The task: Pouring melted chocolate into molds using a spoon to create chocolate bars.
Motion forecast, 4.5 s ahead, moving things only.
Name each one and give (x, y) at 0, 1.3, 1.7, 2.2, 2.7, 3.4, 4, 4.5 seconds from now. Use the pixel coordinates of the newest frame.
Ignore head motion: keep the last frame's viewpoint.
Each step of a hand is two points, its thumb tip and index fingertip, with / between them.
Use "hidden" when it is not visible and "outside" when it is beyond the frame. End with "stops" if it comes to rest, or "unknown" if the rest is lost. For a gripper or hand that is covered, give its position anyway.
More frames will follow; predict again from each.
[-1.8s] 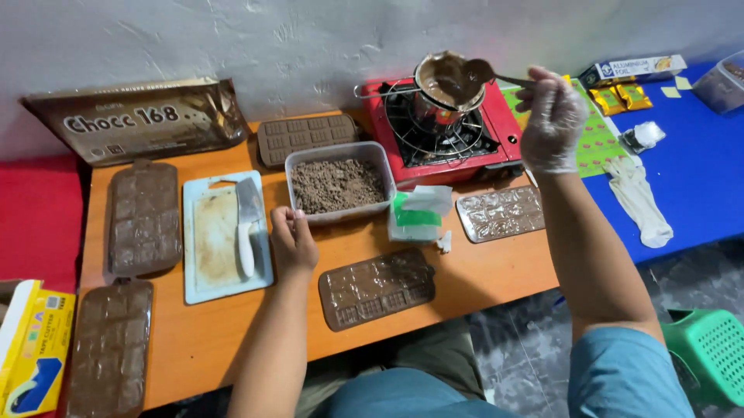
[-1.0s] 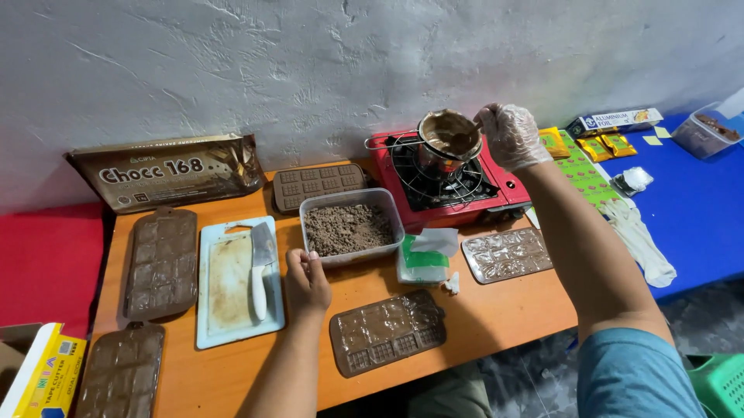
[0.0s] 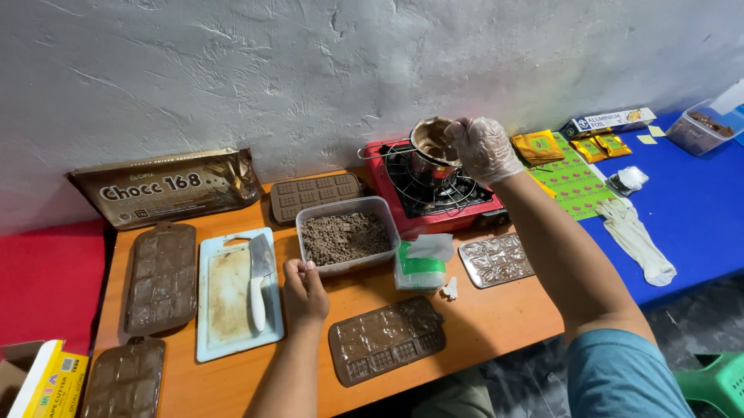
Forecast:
metal spoon: (443, 144) (438, 146) (440, 146) (441, 149) (448, 146) (457, 153) (449, 153) (450, 147)
right hand: (455, 126)/(456, 139) (450, 124)/(456, 142) (450, 126)/(453, 144) (451, 137)/(447, 138) (456, 141)/(451, 140) (472, 159)/(473, 158) (456, 161)/(454, 157) (462, 152)/(457, 148)

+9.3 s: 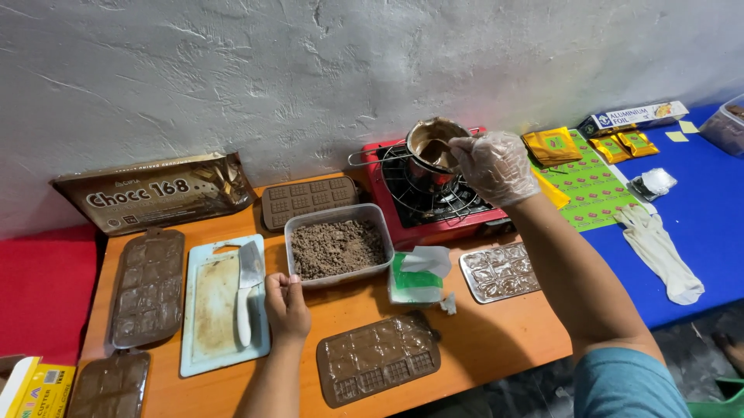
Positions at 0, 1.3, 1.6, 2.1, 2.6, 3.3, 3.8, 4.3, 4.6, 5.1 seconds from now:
metal spoon: (445, 146) (453, 148) (468, 150) (469, 179) (376, 259) (363, 269) (367, 259) (370, 242) (375, 236) (380, 232)
right hand: (453, 147)/(455, 148) (477, 140)/(467, 140) (497, 137)/(494, 139) (511, 179)/(505, 183) (383, 263)/(383, 262) (369, 269)/(365, 279) (386, 247)/(376, 257) (401, 235)/(391, 238) (408, 228)/(398, 231) (413, 224)/(402, 227)

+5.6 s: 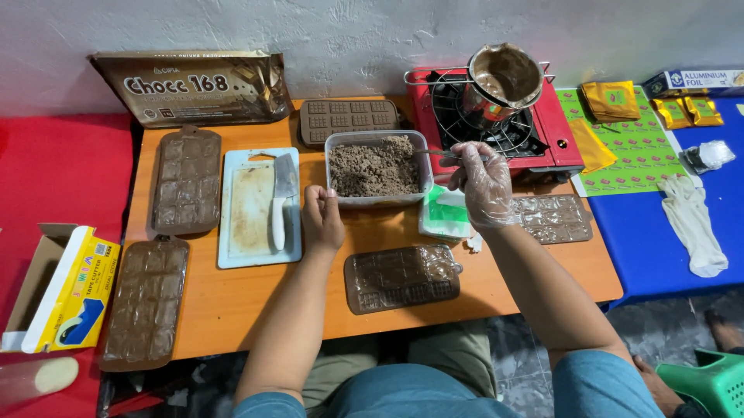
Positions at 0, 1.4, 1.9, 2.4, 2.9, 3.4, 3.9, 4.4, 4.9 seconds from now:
metal spoon: (430, 151) (445, 140) (514, 93) (522, 87) (510, 98) (521, 92) (535, 101) (403, 179) (381, 182)
right hand: (467, 145)/(455, 149) (490, 131)/(476, 136) (568, 87)/(558, 91) (542, 93)/(533, 85) (537, 105)/(525, 100) (553, 106)/(537, 99) (572, 109)/(566, 110) (400, 193)/(402, 189) (375, 194)/(376, 194)

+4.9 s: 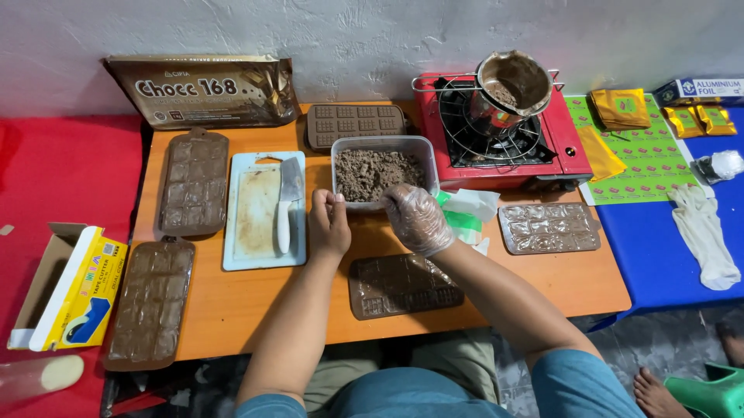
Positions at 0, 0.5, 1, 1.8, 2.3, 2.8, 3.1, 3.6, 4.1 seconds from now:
metal spoon: (387, 188) (399, 176) (415, 166) (430, 158) (429, 155) (433, 157) (437, 154) (444, 151) (441, 156)
right hand: (381, 199)/(381, 199) (415, 173)/(404, 177) (443, 161)/(430, 163) (468, 153)/(453, 154) (469, 150)/(453, 151) (470, 150)/(455, 152) (474, 146)/(459, 147) (486, 145)/(470, 145) (481, 146)/(465, 147)

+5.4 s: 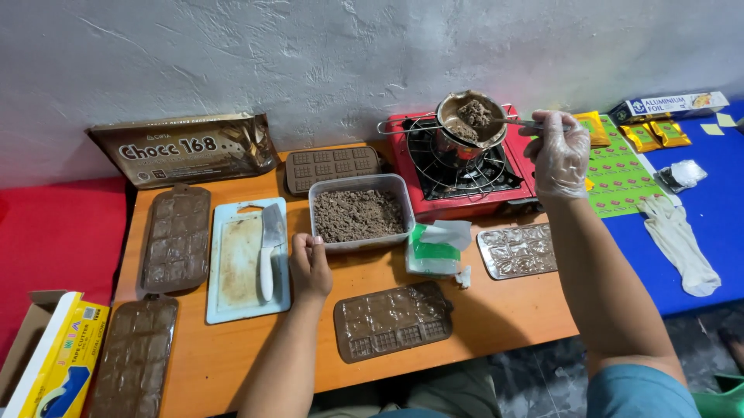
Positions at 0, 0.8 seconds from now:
right hand: (546, 115)/(536, 117) (508, 126)/(500, 117)

